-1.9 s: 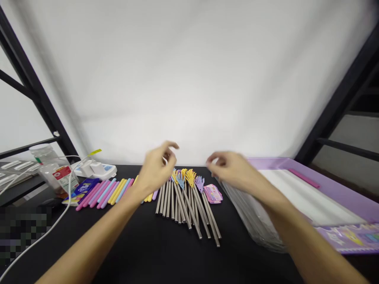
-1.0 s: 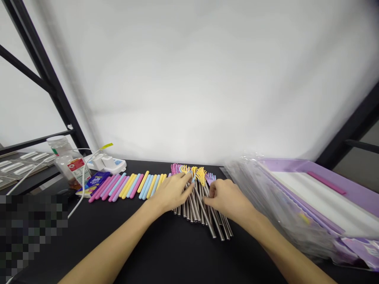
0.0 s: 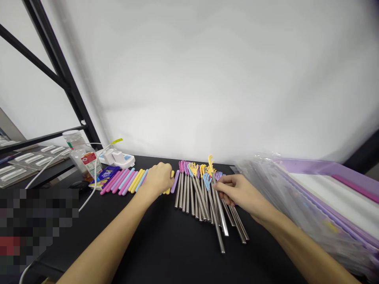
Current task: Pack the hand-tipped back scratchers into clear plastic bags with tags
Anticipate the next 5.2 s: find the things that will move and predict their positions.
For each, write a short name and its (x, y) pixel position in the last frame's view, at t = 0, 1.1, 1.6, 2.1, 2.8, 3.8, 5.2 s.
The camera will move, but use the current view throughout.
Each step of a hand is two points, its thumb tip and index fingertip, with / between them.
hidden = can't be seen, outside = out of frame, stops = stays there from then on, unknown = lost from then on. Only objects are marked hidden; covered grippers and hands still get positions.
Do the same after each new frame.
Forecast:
metal back scratcher with yellow hand tip: (217, 196) (233, 166) (260, 155) (248, 167) (236, 167) (228, 186) (196, 160)
yellow handle grip: (170, 182) (195, 170) (206, 174) (208, 174) (206, 173) (206, 182) (117, 142)
left hand: (170, 178)/(169, 180) (192, 170)/(189, 174) (205, 178)/(205, 173) (206, 177)/(208, 170) (206, 177)/(207, 171) (202, 182)/(207, 179) (172, 152)/(173, 151)
right hand: (214, 187)/(221, 195) (230, 164)/(232, 161) (245, 158)/(250, 156) (230, 168)/(233, 173) (225, 167)/(223, 169) (227, 187)/(238, 200) (238, 174)/(249, 182)

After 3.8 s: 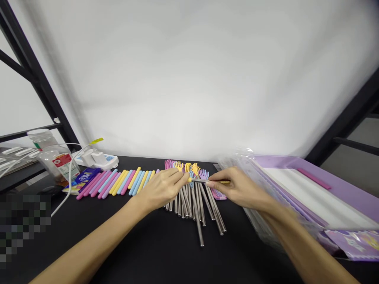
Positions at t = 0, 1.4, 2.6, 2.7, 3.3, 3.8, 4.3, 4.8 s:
metal back scratcher with yellow hand tip: (207, 182) (179, 158) (193, 160) (203, 168) (207, 173) (200, 162) (186, 153) (188, 163)
yellow handle grip: (182, 180) (85, 143) (122, 148) (142, 158) (176, 165) (141, 148) (106, 135) (129, 148)
left hand: (184, 180)/(189, 177) (155, 152)/(157, 150) (165, 155)/(168, 155) (175, 162)/(182, 158) (185, 172)/(191, 168) (178, 164)/(183, 155) (167, 156)/(171, 144) (192, 176)/(203, 159)
right hand: (206, 184)/(217, 196) (217, 171)/(227, 178) (220, 170)/(238, 178) (214, 173)/(231, 180) (207, 176)/(221, 185) (218, 167)/(227, 180) (224, 171)/(238, 179) (211, 177)/(223, 182)

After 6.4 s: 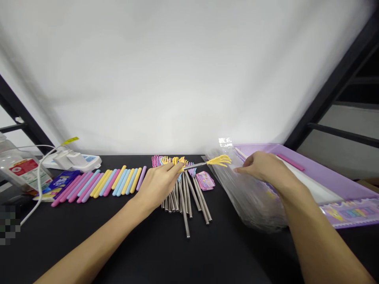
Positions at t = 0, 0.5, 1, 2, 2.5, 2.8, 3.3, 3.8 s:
metal back scratcher with yellow hand tip: (205, 163) (206, 165) (206, 165) (186, 147) (183, 144) (174, 142) (180, 144) (185, 172)
yellow handle grip: (176, 171) (177, 172) (178, 171) (161, 165) (171, 175) (165, 179) (160, 169) (151, 179)
clear plastic bag: (246, 185) (245, 179) (248, 182) (211, 169) (194, 180) (186, 174) (183, 171) (214, 149)
left hand: (179, 171)/(184, 164) (178, 172)/(182, 167) (179, 172)/(182, 168) (166, 165)/(170, 164) (189, 173)/(188, 168) (185, 169)/(183, 169) (176, 167)/(179, 167) (167, 179)/(168, 184)
right hand: (236, 170)/(246, 171) (242, 166)/(245, 170) (242, 158)/(246, 162) (208, 150)/(214, 155) (194, 160)/(198, 168) (185, 170)/(178, 170) (193, 158)/(197, 162) (219, 139)/(224, 151)

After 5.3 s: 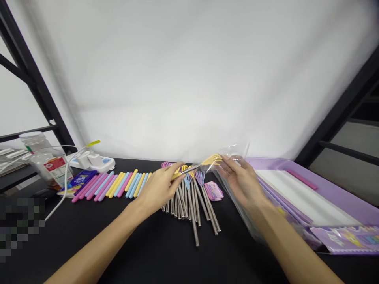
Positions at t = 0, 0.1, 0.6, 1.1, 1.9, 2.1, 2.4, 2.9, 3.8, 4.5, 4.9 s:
metal back scratcher with yellow hand tip: (200, 165) (200, 164) (204, 166) (214, 163) (230, 153) (227, 150) (227, 148) (224, 147) (234, 164) (236, 165) (239, 165)
yellow handle grip: (175, 177) (175, 179) (175, 180) (185, 179) (197, 172) (199, 175) (203, 176) (201, 180) (227, 195) (228, 196) (233, 201)
clear plastic bag: (223, 160) (219, 160) (217, 164) (220, 164) (227, 157) (223, 154) (222, 158) (229, 144) (236, 166) (238, 167) (239, 170)
left hand: (183, 175)/(185, 165) (184, 175)/(185, 163) (189, 178)/(187, 166) (191, 185)/(189, 184) (191, 184)/(191, 185) (195, 188)/(191, 192) (199, 193)/(197, 196) (200, 192)/(202, 188) (199, 191)/(202, 195) (200, 193)/(205, 191) (203, 193)/(207, 189)
right hand: (225, 155)/(230, 158) (223, 157)/(226, 156) (209, 167)/(206, 164) (213, 161)/(211, 163) (211, 163)/(207, 161) (210, 163)/(206, 161) (209, 164)/(208, 160) (227, 131)/(220, 137) (231, 150)/(226, 158) (233, 154)/(226, 161) (236, 152)/(231, 160)

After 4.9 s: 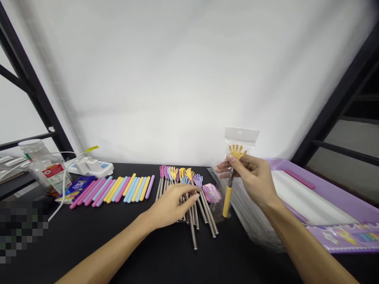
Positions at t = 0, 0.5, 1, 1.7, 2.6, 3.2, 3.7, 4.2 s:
metal back scratcher with yellow hand tip: (233, 166) (224, 157) (227, 156) (232, 155) (212, 160) (203, 164) (186, 201) (185, 211)
yellow handle grip: (227, 202) (202, 181) (198, 178) (203, 173) (199, 195) (195, 209) (199, 252) (192, 261)
clear plastic bag: (233, 171) (219, 161) (222, 162) (226, 162) (207, 176) (203, 192) (197, 226) (192, 230)
left hand: (199, 195)/(204, 192) (198, 189)/(194, 174) (194, 184)/(192, 172) (187, 196)/(192, 188) (206, 219)/(193, 197) (210, 218)/(193, 198) (187, 176)/(182, 165) (190, 189)/(184, 165)
right hand: (229, 154)/(225, 161) (222, 150)/(221, 148) (222, 159)/(222, 146) (223, 164)/(230, 145) (206, 171)/(203, 156) (198, 177)/(197, 168) (186, 214)/(184, 192) (211, 195)/(210, 184)

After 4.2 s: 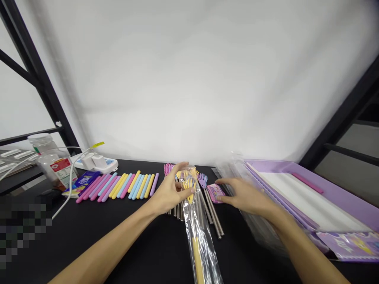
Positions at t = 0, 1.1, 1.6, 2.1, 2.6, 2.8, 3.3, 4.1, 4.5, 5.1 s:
metal back scratcher with yellow hand tip: (191, 211) (195, 223) (197, 228) (196, 229) (195, 208) (195, 215) (197, 221) (198, 222) (197, 220) (197, 219)
yellow handle grip: (198, 261) (197, 272) (195, 276) (192, 278) (195, 261) (193, 264) (196, 270) (196, 271) (196, 269) (191, 268)
clear plastic bag: (197, 230) (200, 238) (200, 239) (199, 241) (200, 227) (199, 230) (202, 235) (202, 236) (202, 235) (199, 233)
purple and pink paper tag: (216, 192) (209, 177) (205, 177) (205, 176) (201, 162) (204, 166) (206, 174) (204, 181) stops
left hand: (196, 189)/(190, 164) (202, 201)/(198, 170) (206, 209)/(201, 168) (208, 210)/(201, 166) (202, 190)/(196, 156) (205, 196)/(199, 162) (206, 201)/(201, 164) (209, 203)/(195, 161) (207, 201)/(193, 160) (207, 199)/(196, 164)
right hand: (216, 195)/(214, 184) (210, 183)/(209, 178) (207, 177)/(208, 178) (206, 179)/(207, 172) (203, 160)/(196, 156) (206, 164)/(198, 159) (206, 171)/(199, 163) (204, 175)/(204, 173) (205, 172)/(207, 167) (207, 171)/(200, 171)

